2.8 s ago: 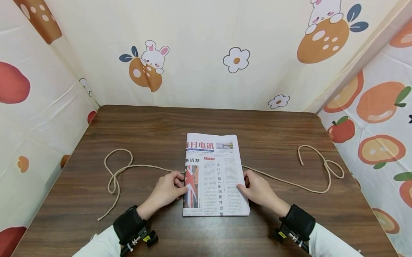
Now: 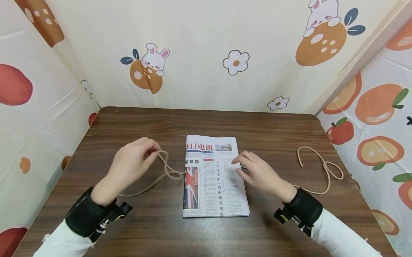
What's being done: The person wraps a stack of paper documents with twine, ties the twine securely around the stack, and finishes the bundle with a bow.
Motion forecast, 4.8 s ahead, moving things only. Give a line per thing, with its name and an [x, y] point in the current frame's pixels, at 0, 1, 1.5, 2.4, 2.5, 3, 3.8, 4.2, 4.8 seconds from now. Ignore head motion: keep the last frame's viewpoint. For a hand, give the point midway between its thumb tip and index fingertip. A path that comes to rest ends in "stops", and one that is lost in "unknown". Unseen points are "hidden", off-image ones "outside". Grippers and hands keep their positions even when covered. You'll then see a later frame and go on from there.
length of tan twine: [177, 173] [211, 162] [242, 163] [257, 159] [264, 169] [268, 158] [266, 151] [266, 147] [268, 150]
left hand: [156, 153] [202, 154] [178, 152] [182, 164] [185, 164] [190, 165] [189, 168] [190, 169] [194, 172]
right hand: [235, 168] [218, 156] [252, 143] [292, 126] [294, 125] [300, 112] [285, 153] [296, 152] [330, 166]

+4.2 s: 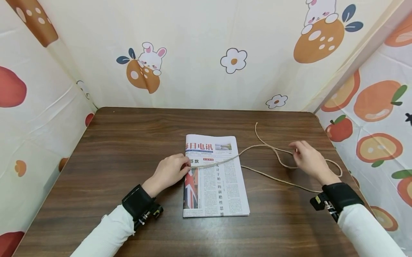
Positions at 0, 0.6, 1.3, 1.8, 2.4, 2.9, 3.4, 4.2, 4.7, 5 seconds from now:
length of tan twine: [265, 146] [267, 149] [268, 149] [268, 149] [264, 148] [251, 149] [233, 155] [216, 160] [211, 162] [208, 161]
left hand: [188, 169] [193, 172] [194, 172] [192, 168] [188, 161] [202, 148] [210, 138] [160, 134] [124, 150] [117, 161]
right hand: [295, 151] [329, 164] [339, 171] [338, 155] [314, 135] [267, 135] [237, 136] [224, 132] [213, 135] [203, 143]

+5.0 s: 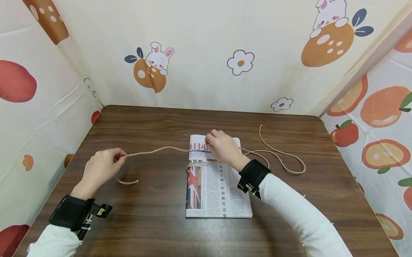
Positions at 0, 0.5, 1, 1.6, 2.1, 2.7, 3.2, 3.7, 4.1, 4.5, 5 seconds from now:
length of tan twine: [212, 162] [209, 158] [212, 157] [212, 158] [213, 159] [215, 152] [217, 151] [217, 153] [217, 157] [215, 159] [215, 162]
left hand: [123, 159] [126, 161] [159, 159] [194, 160] [205, 164] [198, 154] [194, 153] [193, 155] [192, 156] [193, 161] [197, 179]
right hand: [207, 144] [212, 150] [218, 154] [218, 165] [219, 169] [204, 168] [199, 163] [203, 172] [210, 176] [218, 172] [220, 171]

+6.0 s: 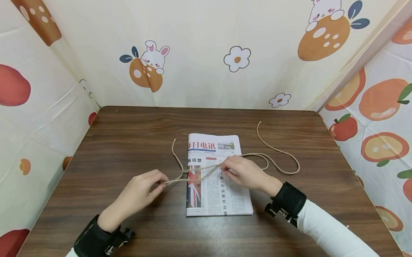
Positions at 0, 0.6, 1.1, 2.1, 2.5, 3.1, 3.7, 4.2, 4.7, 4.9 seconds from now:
length of tan twine: [216, 166] [217, 163] [217, 162] [217, 159] [217, 159] stops
left hand: [165, 186] [147, 183] [135, 180] [146, 179] [168, 193] [173, 185] [159, 191] [136, 193] [170, 176] [181, 171]
right hand: [225, 173] [270, 160] [280, 165] [276, 161] [269, 159] [268, 155] [267, 155] [269, 156] [260, 153] [257, 153]

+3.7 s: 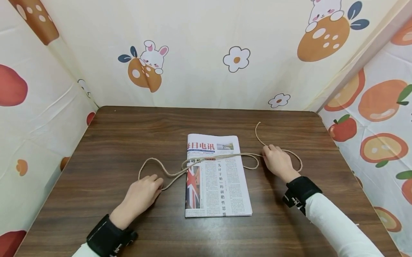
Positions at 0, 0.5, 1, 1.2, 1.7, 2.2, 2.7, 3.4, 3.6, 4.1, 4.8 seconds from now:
left hand: [158, 191] [134, 194] [169, 177] [180, 171] [184, 168] [168, 173] [148, 179] [136, 182] [138, 182] [166, 175] [187, 168]
right hand: [266, 156] [268, 157] [260, 154] [256, 154] [254, 155] [260, 153] [265, 153] [265, 155] [265, 155] [251, 157] [245, 158]

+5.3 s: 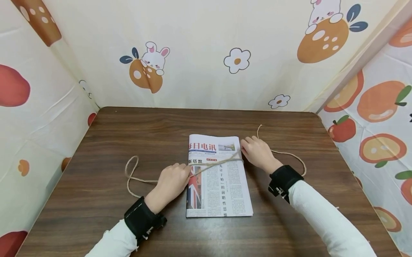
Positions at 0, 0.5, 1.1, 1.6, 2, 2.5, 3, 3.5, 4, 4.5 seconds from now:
folded newspaper stack: [218, 176] [218, 176] [217, 177] [214, 176] [210, 171] [209, 166] [213, 165] stops
left hand: [188, 174] [196, 183] [210, 202] [204, 200] [193, 187] [187, 176] [188, 169] [185, 167] [178, 164] [178, 165]
right hand: [244, 149] [233, 140] [223, 143] [230, 146] [240, 149] [249, 157] [251, 171] [250, 166] [243, 156] [241, 155]

